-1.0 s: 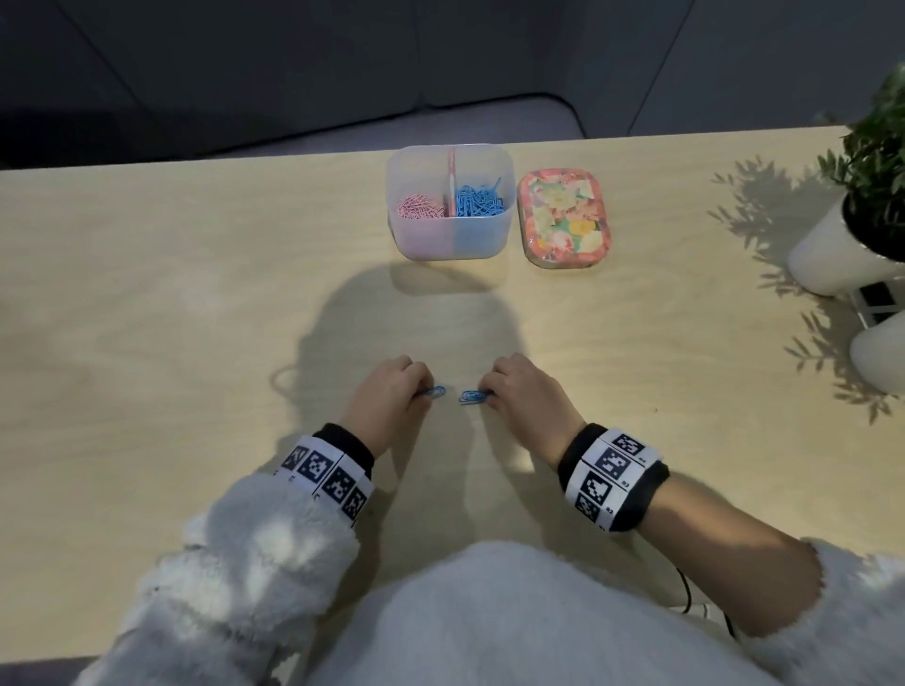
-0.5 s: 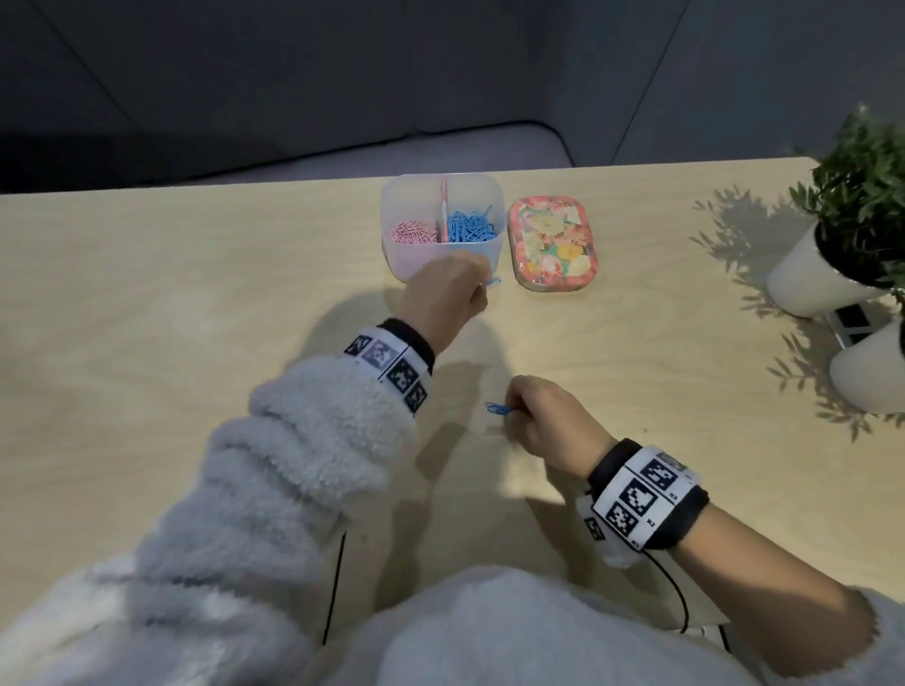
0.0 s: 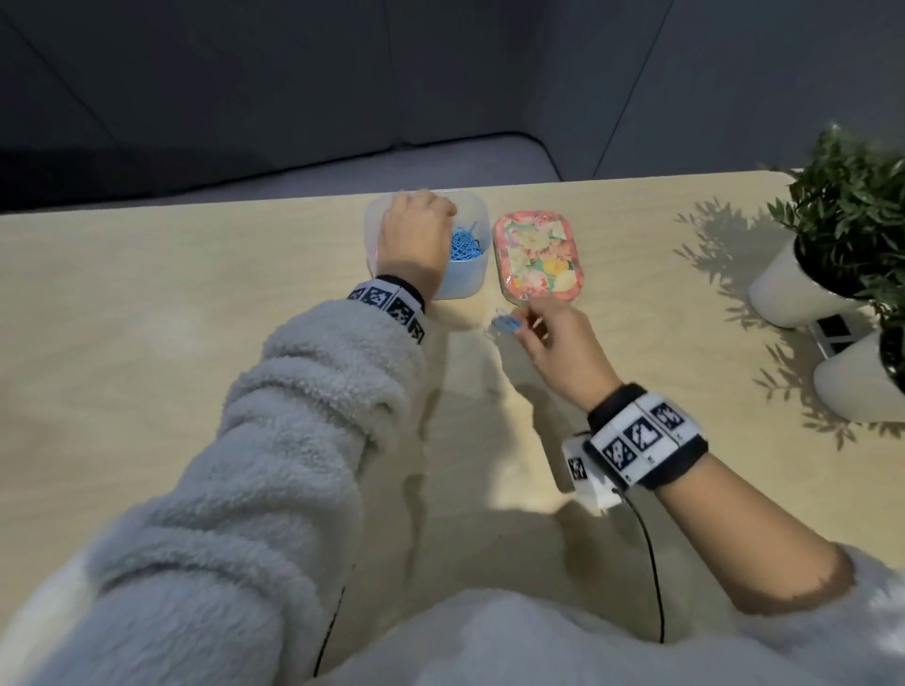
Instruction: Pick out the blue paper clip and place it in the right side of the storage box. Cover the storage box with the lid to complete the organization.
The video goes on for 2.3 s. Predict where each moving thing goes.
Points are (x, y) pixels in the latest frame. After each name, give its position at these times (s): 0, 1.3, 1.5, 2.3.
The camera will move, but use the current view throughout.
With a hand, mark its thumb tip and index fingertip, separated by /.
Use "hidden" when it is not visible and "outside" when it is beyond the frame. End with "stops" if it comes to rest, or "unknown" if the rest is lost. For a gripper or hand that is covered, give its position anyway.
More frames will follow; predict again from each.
pink floral lid: (537, 256) (561, 204) (475, 239) (433, 263)
left hand: (443, 208)/(447, 207) (384, 287)/(365, 256) (366, 255)/(340, 232) (376, 238)/(385, 235)
right hand: (518, 329)/(513, 326) (603, 187)/(634, 137) (523, 205)/(528, 188) (487, 225)/(481, 227)

